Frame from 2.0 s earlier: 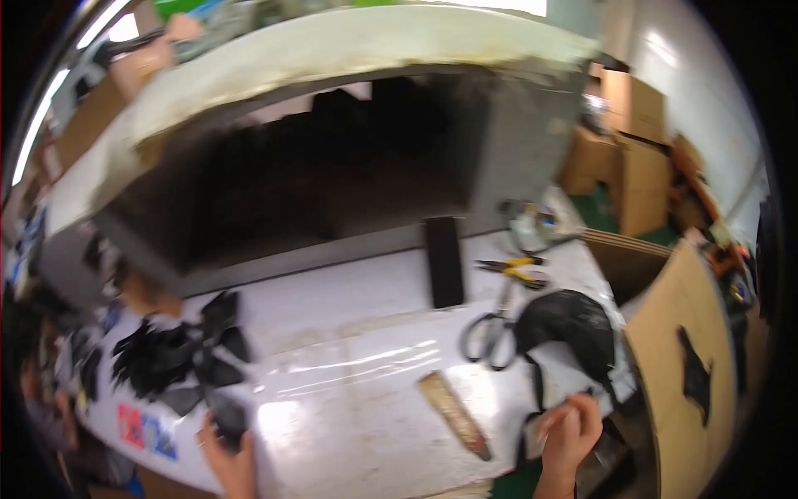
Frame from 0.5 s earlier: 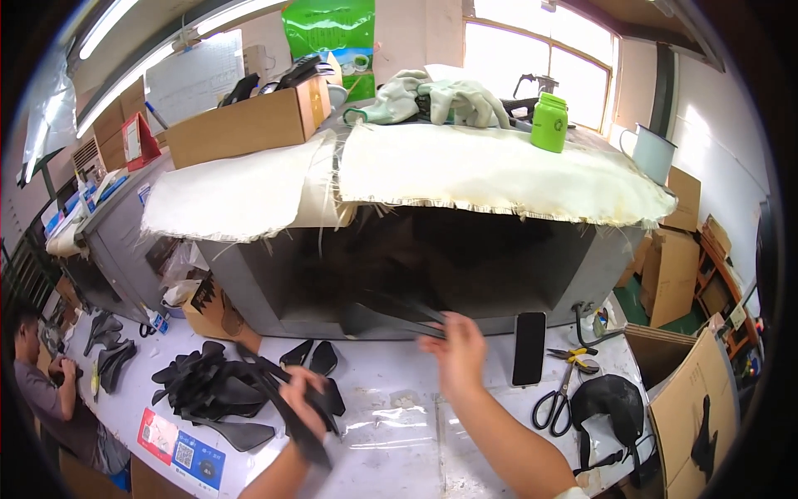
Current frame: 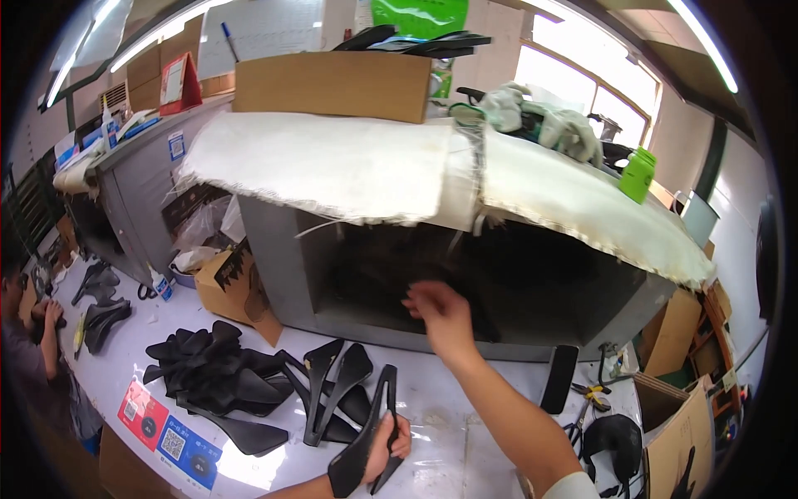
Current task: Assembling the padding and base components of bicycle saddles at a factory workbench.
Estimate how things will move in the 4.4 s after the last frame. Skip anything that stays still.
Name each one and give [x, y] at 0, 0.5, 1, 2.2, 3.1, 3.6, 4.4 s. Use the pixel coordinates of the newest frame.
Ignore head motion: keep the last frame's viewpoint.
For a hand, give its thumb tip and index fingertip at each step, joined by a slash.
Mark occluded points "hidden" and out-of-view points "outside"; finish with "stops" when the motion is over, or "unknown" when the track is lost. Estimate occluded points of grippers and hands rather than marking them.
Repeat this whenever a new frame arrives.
black saddle padding with centre slot: [372, 437] [386, 431] [354, 429] outside outside outside outside
glossy black saddle base: hidden hidden [473, 479] outside stops
left hand: [388, 412]/[407, 435] [400, 412]/[418, 436] [365, 405]/[393, 420] outside/[530, 491] outside outside outside
right hand: [419, 300]/[414, 284] [377, 222]/[384, 206] [510, 435]/[514, 412] outside/[553, 496] outside outside outside

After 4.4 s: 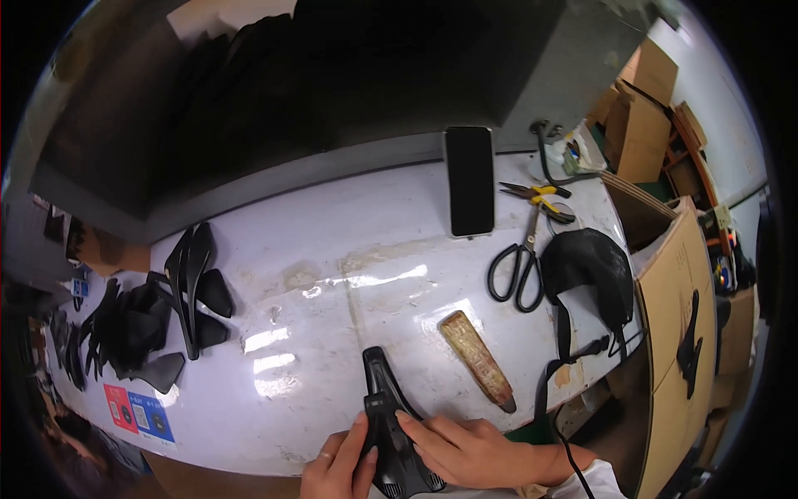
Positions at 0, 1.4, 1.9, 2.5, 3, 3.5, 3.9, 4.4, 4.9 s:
black saddle padding with centre slot: [384, 430] [387, 405] [416, 420] [419, 421] [413, 422] [412, 422] [421, 428] [418, 423] [404, 432]
left hand: [371, 456]/[364, 419] [385, 413]/[375, 381] [393, 397]/[380, 346] [386, 387]/[379, 343] [386, 384]/[377, 341] [387, 384]/[377, 340] [391, 385]/[379, 341] [392, 386]/[380, 343] outside/[400, 445]
right hand: [424, 451]/[403, 414] [403, 428]/[404, 392] [463, 493]/[436, 446] outside/[460, 492] outside/[435, 496] [450, 497]/[435, 489] [451, 489]/[444, 433] [446, 487]/[441, 436] [444, 483]/[437, 438]

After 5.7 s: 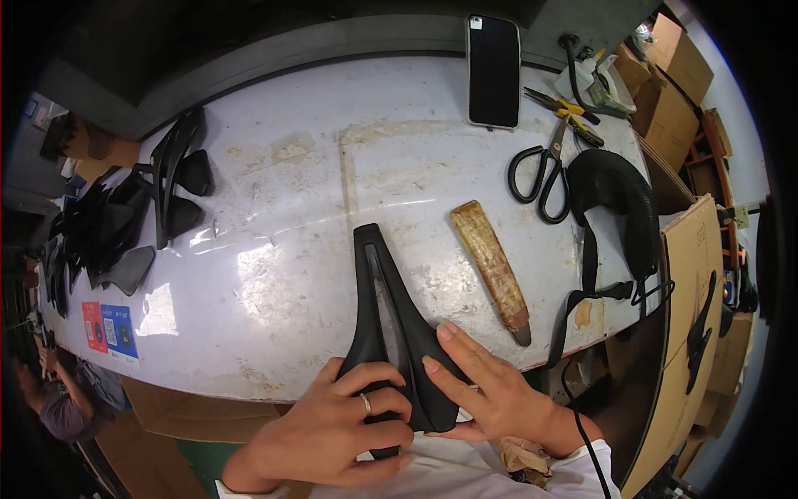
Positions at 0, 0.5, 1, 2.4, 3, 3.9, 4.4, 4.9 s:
black saddle padding with centre slot: [394, 339] [392, 338] [388, 340] [394, 352] [386, 417] [433, 436] [432, 433] [425, 375]
glossy black saddle base: [394, 343] [394, 343] [394, 343] [393, 352] [375, 426] [425, 448] [427, 441] [422, 389]
left hand: [401, 466]/[403, 448] [402, 474]/[411, 441] [389, 452]/[419, 432] [349, 379]/[345, 358] [354, 401]/[370, 391] [425, 464]/[423, 457] [422, 467]/[409, 465] [357, 406]/[359, 355]
right hand: [433, 427]/[430, 365] [432, 426]/[428, 363] [433, 425]/[426, 366] [424, 431]/[431, 369] [452, 490]/[437, 444] [444, 410]/[422, 410] [454, 468]/[459, 459] [448, 414]/[437, 395]

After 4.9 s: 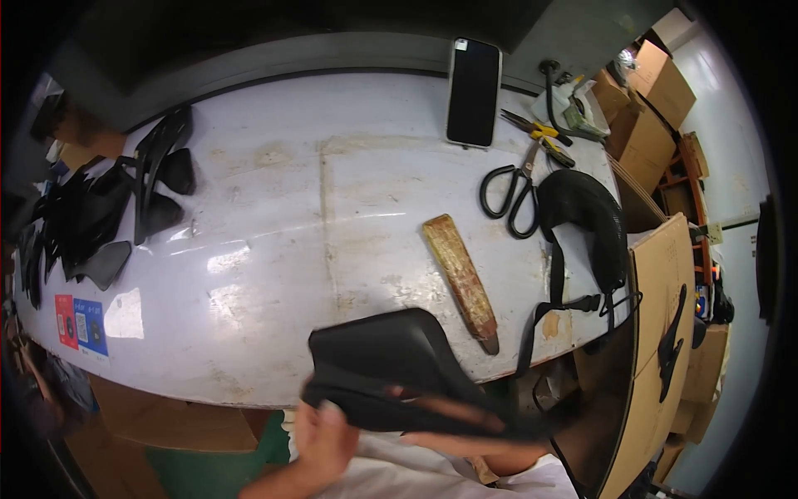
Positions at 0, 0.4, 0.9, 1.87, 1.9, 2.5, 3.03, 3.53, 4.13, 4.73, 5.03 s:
black saddle padding with centre slot: [399, 380] [394, 424] [393, 429] [403, 422] [402, 421] [403, 424] [408, 419] [411, 414] [403, 414] [397, 420] [375, 418]
glossy black saddle base: [399, 389] [393, 430] [392, 434] [403, 426] [402, 426] [403, 427] [408, 421] [411, 415] [404, 415] [396, 422] [372, 422]
scraper with tape-wrapped handle: [461, 282] [461, 282] [461, 282] [463, 423] [455, 423] [454, 437] [457, 438] [541, 385] [525, 424] [496, 466] [557, 453]
left hand: [332, 410]/[334, 360] [385, 420]/[382, 371] [385, 414]/[371, 396] [424, 400]/[426, 383] [421, 400]/[425, 382] [405, 405]/[426, 385] [408, 405]/[425, 383] [404, 405]/[420, 380] [404, 397]/[413, 385] [393, 410]/[396, 391] [337, 415]/[333, 383]
right hand: [422, 420]/[411, 401] [425, 391]/[404, 345] [408, 402]/[405, 387] [458, 466]/[469, 455] [444, 481]/[453, 467] outside/[455, 489] outside/[454, 486] [527, 396]/[490, 417] [515, 421]/[478, 430] [478, 474]/[460, 461] [543, 453]/[512, 445]

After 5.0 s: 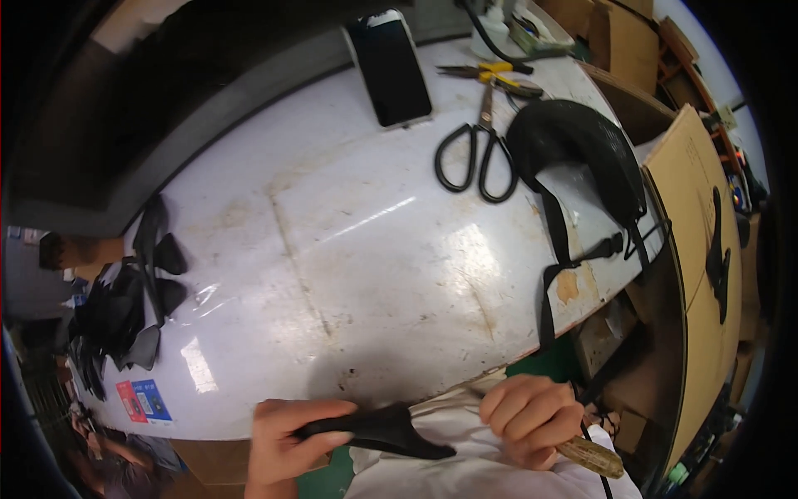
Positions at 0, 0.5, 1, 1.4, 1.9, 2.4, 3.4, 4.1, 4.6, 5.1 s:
black saddle padding with centre slot: [380, 430] [367, 405] [396, 411] [399, 412] [409, 405] [352, 407] [351, 412] [358, 406] [360, 408] [354, 401]
glossy black saddle base: [380, 434] [368, 408] [397, 414] [399, 415] [409, 408] [353, 410] [351, 414] [359, 408] [360, 410] [354, 403]
scraper with tape-wrapped handle: [574, 447] [539, 421] [406, 497] [421, 486] [434, 475] [423, 477] [355, 492] [388, 476] [358, 471] [465, 443]
left hand: [342, 434]/[334, 406] [344, 441]/[339, 412] [397, 451]/[385, 431] [397, 453]/[388, 434] [387, 451]/[388, 424] [337, 440]/[309, 461] [341, 473]/[348, 427] [340, 468]/[343, 424] [326, 465]/[334, 423] [323, 440]/[314, 412]
right hand: [553, 451]/[522, 442] [463, 426]/[476, 390] outside outside outside outside outside outside outside [430, 467]/[431, 459]

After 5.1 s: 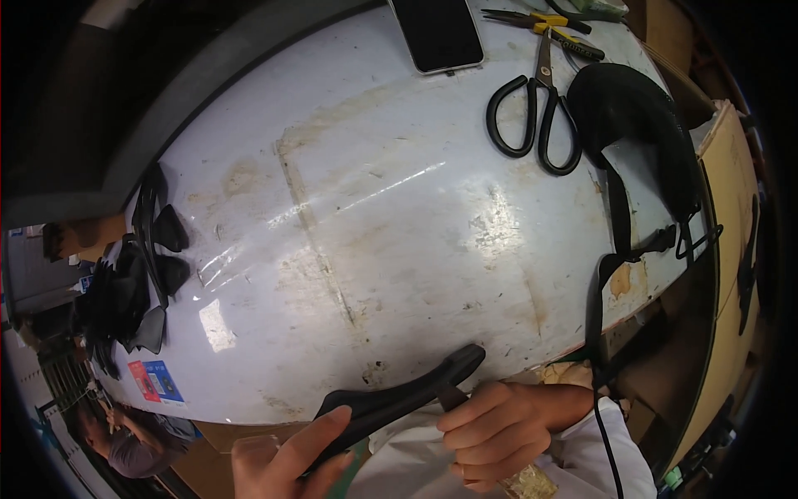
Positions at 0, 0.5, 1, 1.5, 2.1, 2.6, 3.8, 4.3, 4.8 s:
black saddle padding with centre slot: [384, 405] [379, 406] [361, 431] [343, 445] [333, 439] [333, 450] [446, 407] [430, 421] [430, 424]
glossy black saddle base: [384, 408] [378, 409] [361, 434] [343, 448] [335, 443] [338, 462] [446, 410] [430, 424] [430, 426]
scraper with tape-wrapped handle: [501, 452] [526, 450] [526, 435] [470, 484] outside hidden hidden hidden hidden
left hand: [347, 449]/[338, 419] [460, 375]/[412, 391] [437, 434]/[390, 433] [366, 468]/[316, 469] [336, 453]/[287, 445] [247, 429]/[281, 434] [422, 415]/[424, 384] [415, 423]/[418, 395] [409, 419]/[415, 396]
right hand: [461, 476]/[463, 466] [481, 451]/[481, 439] [443, 449]/[426, 418] [393, 461]/[412, 433] [403, 475]/[415, 460] [452, 473]/[450, 476] outside outside outside

